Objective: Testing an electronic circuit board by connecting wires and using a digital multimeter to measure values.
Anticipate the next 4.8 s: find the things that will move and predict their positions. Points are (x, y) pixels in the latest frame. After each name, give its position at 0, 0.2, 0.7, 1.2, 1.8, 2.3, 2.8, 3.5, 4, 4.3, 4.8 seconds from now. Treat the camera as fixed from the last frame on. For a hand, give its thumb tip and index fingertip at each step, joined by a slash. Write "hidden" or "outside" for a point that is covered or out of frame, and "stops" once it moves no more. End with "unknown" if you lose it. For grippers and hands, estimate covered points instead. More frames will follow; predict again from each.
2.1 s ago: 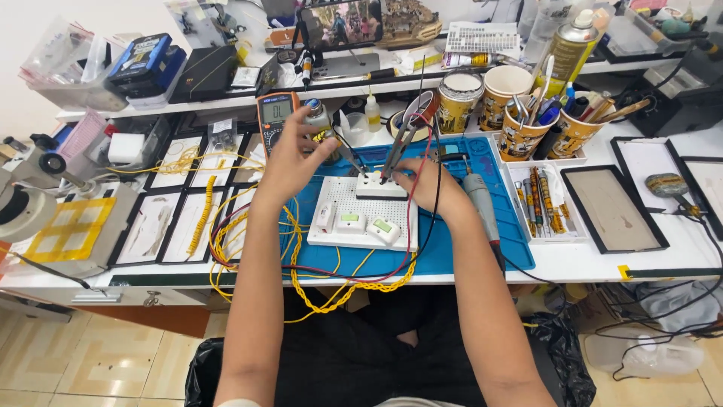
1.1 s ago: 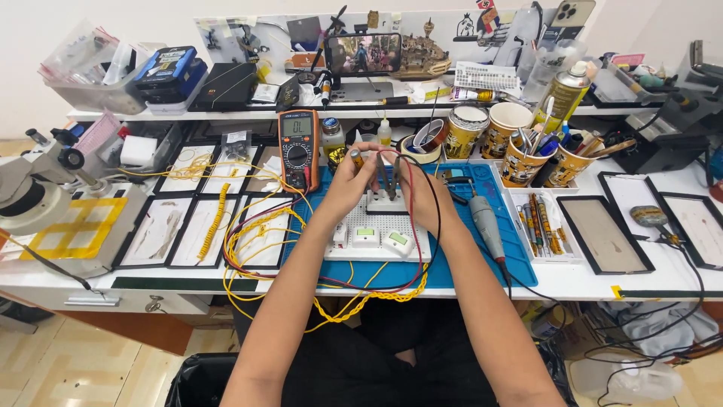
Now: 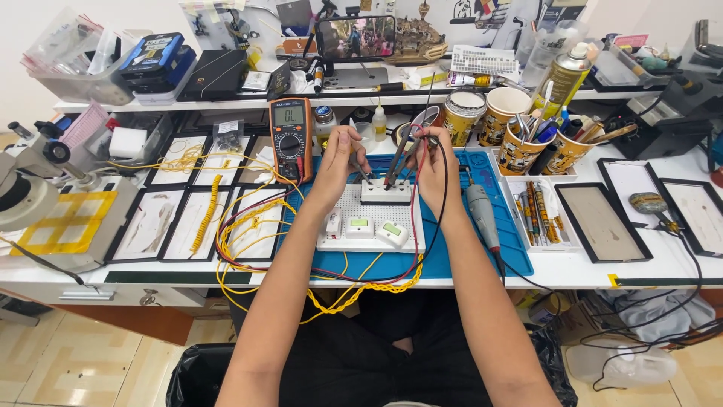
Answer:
yellow-handled precision screwdriver: (357, 158) (357, 159) (364, 149) (365, 149) (367, 151) (361, 155) (364, 152) (370, 153) (368, 151) (371, 151) (365, 154)
pair of multimeter probes with red and black leads: (401, 158) (401, 158) (385, 163) (402, 161) (401, 161) (402, 166) (402, 165) (399, 165) (396, 167) (392, 166) (400, 165)
left hand: (342, 133)/(358, 139) (342, 137)/(359, 137) (370, 151)/(362, 130) (372, 150)/(362, 129) (372, 156)/(368, 136) (365, 155)/(356, 138) (369, 156)/(360, 133) (376, 159)/(371, 136) (369, 153)/(367, 128) (371, 155)/(372, 128) (367, 154)/(365, 132)
right hand: (423, 139)/(416, 136) (414, 148)/(410, 129) (389, 163)/(387, 138) (407, 160)/(409, 130) (409, 168)/(411, 135) (411, 171)/(408, 137) (405, 171)/(408, 136) (415, 167)/(417, 145) (409, 173)/(407, 154) (402, 173)/(399, 148) (405, 174)/(403, 145)

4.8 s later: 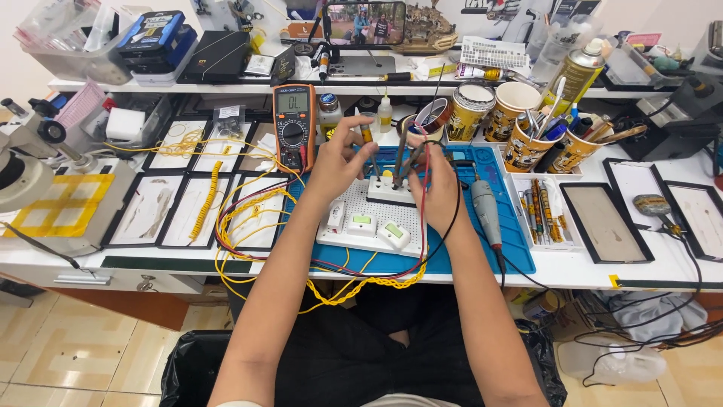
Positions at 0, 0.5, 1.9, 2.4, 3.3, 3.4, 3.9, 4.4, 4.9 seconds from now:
left hand: (371, 145)/(371, 123) (376, 149)/(374, 120) (381, 150)/(381, 118) (374, 148)/(379, 130) (381, 159)/(381, 119) (382, 158)/(385, 126) (378, 161)/(374, 112) (374, 156)/(370, 115) (369, 150)/(363, 128)
right hand: (410, 167)/(409, 137) (412, 165)/(410, 133) (413, 163)/(413, 143) (423, 160)/(429, 141) (413, 164)/(415, 142) (426, 160)/(431, 139) (406, 171)/(404, 142) (422, 162)/(436, 137) (415, 164)/(421, 144)

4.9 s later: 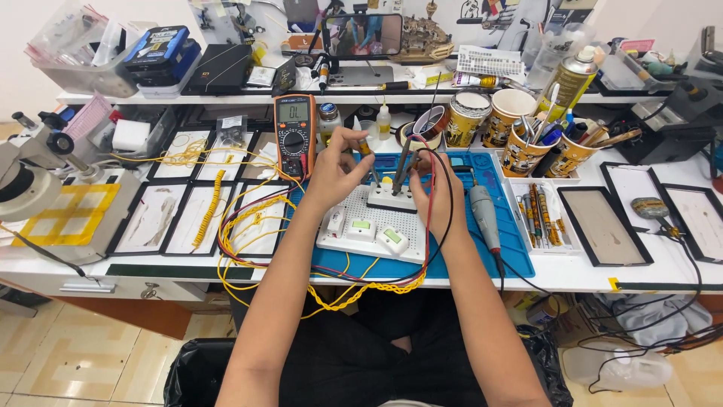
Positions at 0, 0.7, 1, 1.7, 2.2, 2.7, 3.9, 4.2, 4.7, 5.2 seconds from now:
yellow-handled precision screwdriver: (367, 156) (370, 160) (370, 162) (361, 156) (366, 154) (369, 154) (377, 166) (372, 155) (372, 155) (383, 156)
left hand: (369, 157)/(363, 136) (364, 146)/(372, 134) (369, 148)/(369, 137) (387, 182)/(378, 185) (385, 165)/(387, 152) (388, 169)/(387, 147) (384, 165)/(386, 145) (379, 160)/(375, 131) (371, 151)/(372, 130) (385, 164)/(379, 126)
right hand: (415, 170)/(419, 151) (425, 171)/(437, 148) (423, 168)/(436, 139) (409, 174)/(408, 147) (408, 177)/(404, 155) (410, 176)/(403, 143) (421, 168)/(429, 144) (410, 177)/(407, 143) (410, 179)/(411, 145) (413, 170)/(424, 142)

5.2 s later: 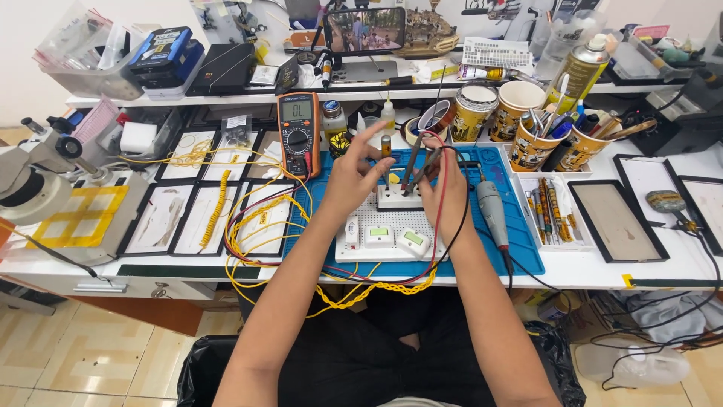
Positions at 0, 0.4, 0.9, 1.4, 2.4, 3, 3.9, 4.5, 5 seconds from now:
yellow-handled precision screwdriver: (386, 153) (394, 159) (398, 163) (405, 164) (384, 154) (381, 159) (373, 156) (378, 150) (384, 156)
pair of multimeter probes with red and black leads: (417, 164) (414, 164) (414, 164) (421, 166) (402, 167) (405, 169) (409, 165) (419, 164) (416, 166)
left hand: (388, 160)/(382, 122) (398, 171)/(398, 137) (400, 173)/(404, 141) (400, 173)/(409, 141) (388, 165)/(387, 130) (383, 158)/(382, 140) (371, 144)/(369, 132) (382, 160)/(378, 125) (386, 162)/(388, 135)
right hand: (418, 166)/(429, 137) (417, 167)/(424, 147) (424, 165)/(426, 139) (428, 169)/(429, 137) (409, 171)/(402, 156) (431, 172)/(445, 135) (419, 169)/(419, 137) (427, 167)/(435, 144) (428, 160)/(428, 153)

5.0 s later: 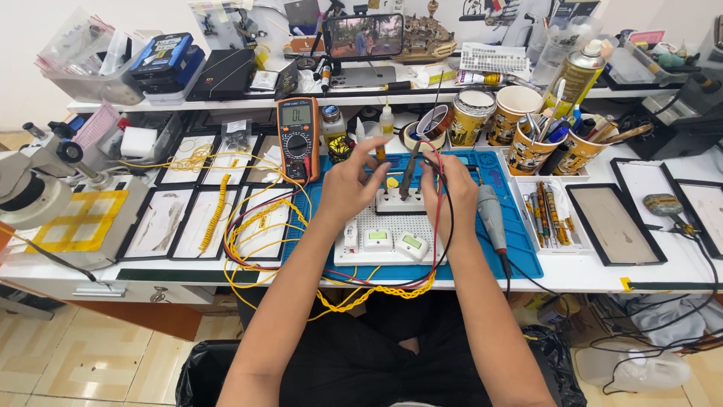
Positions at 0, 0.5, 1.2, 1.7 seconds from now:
right hand: (425, 164)/(425, 157) (436, 159)/(438, 155) (450, 162)/(454, 158) (434, 168)/(435, 143)

